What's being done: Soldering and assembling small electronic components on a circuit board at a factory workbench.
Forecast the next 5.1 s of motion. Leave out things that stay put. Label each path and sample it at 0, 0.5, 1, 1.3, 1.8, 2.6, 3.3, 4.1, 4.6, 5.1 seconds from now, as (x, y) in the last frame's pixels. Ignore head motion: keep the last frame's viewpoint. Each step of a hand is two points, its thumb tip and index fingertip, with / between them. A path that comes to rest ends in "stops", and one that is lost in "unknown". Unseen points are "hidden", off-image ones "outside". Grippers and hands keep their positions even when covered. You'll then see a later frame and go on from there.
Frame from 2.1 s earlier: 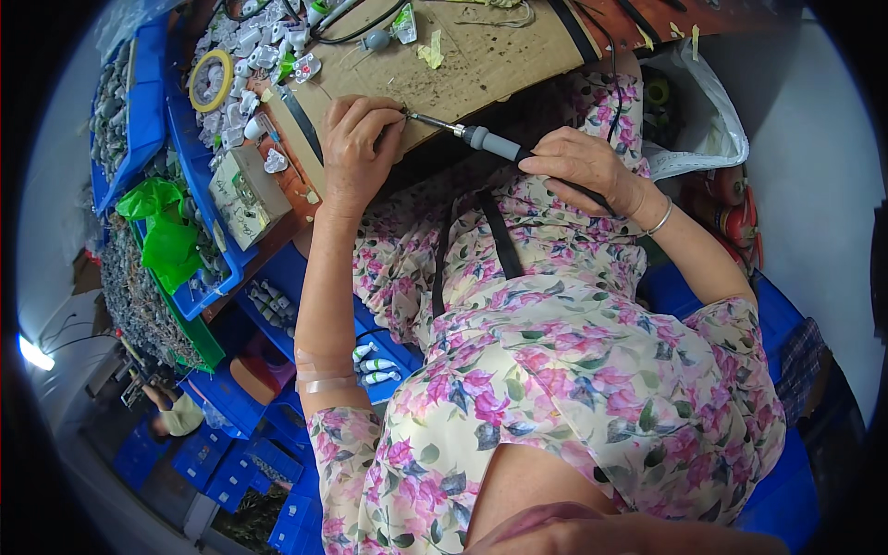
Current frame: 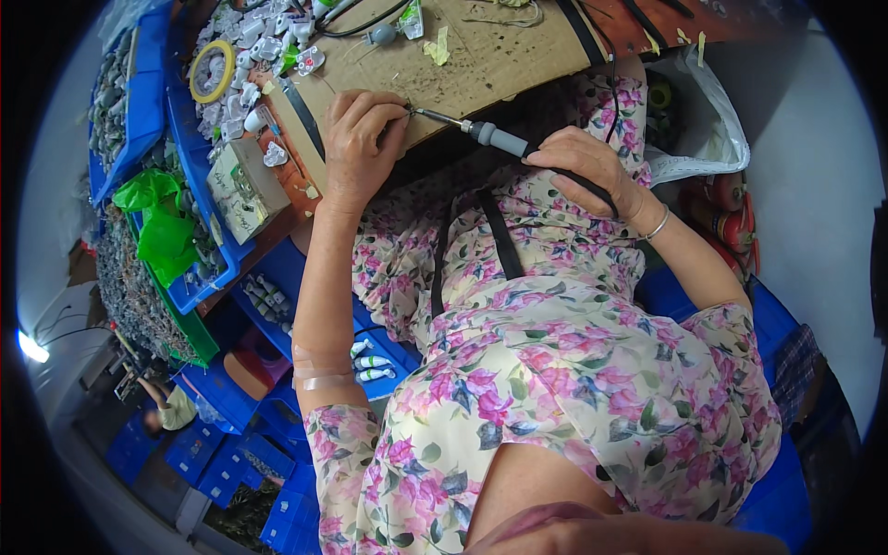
soldering iron with gray and black handle: (502, 140) (502, 141) (506, 136) (499, 58) (299, 49) (426, 29) (398, 41) (491, 84) (500, 155) (494, 157)
right hand: (556, 177)/(534, 158) (556, 178)/(533, 159) (560, 176)/(537, 154) (565, 100)/(536, 70) (351, 19)/(326, 31) (459, 96)/(448, 85) (429, 106)/(417, 102) (519, 147)/(512, 133) (541, 202)/(528, 182) (534, 204)/(521, 183)

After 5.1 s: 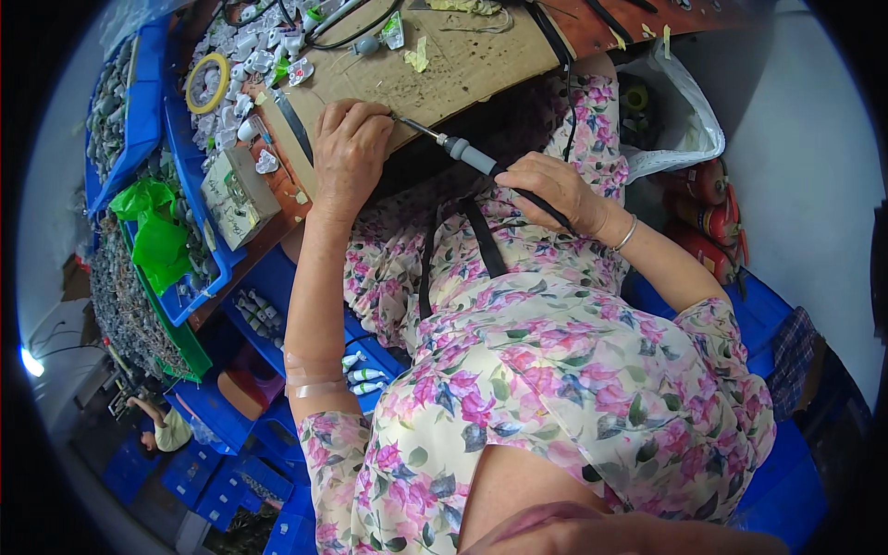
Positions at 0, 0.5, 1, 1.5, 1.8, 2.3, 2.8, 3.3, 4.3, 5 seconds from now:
tiny green circuit board: (393, 115) (393, 117) (392, 116) (392, 115) (393, 116) (392, 116) (393, 116) (394, 111) hidden (360, 121)
left hand: (387, 129)/(387, 123) (387, 129)/(386, 123) (387, 129)/(387, 121) (386, 127)/(386, 122) (386, 129)/(386, 124) (386, 128)/(386, 122) (386, 128)/(386, 122) (387, 125)/(387, 119) (388, 129)/(388, 123) (378, 134)/(361, 101)

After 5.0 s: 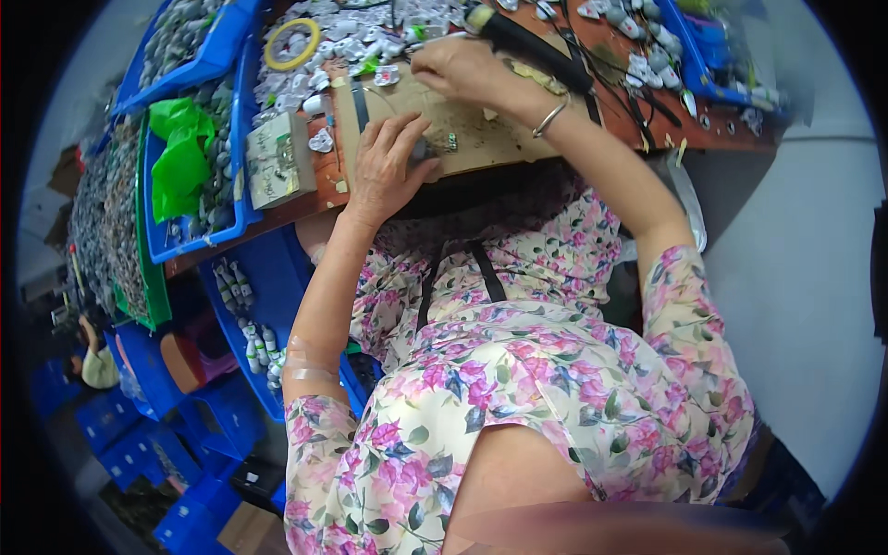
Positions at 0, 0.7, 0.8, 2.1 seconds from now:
tiny green circuit board: (451, 142) (451, 142) (451, 142) (417, 142)
gray bulb-shaped plastic part: (419, 150) (401, 107) (400, 105) (394, 114)
left hand: (428, 158)/(428, 124) (388, 132)/(406, 112) (387, 130)/(406, 112) (407, 131)/(406, 130)
right hand: (416, 76)/(415, 65) (455, 86)/(452, 61) (453, 88)/(450, 63) (418, 131)/(417, 130)

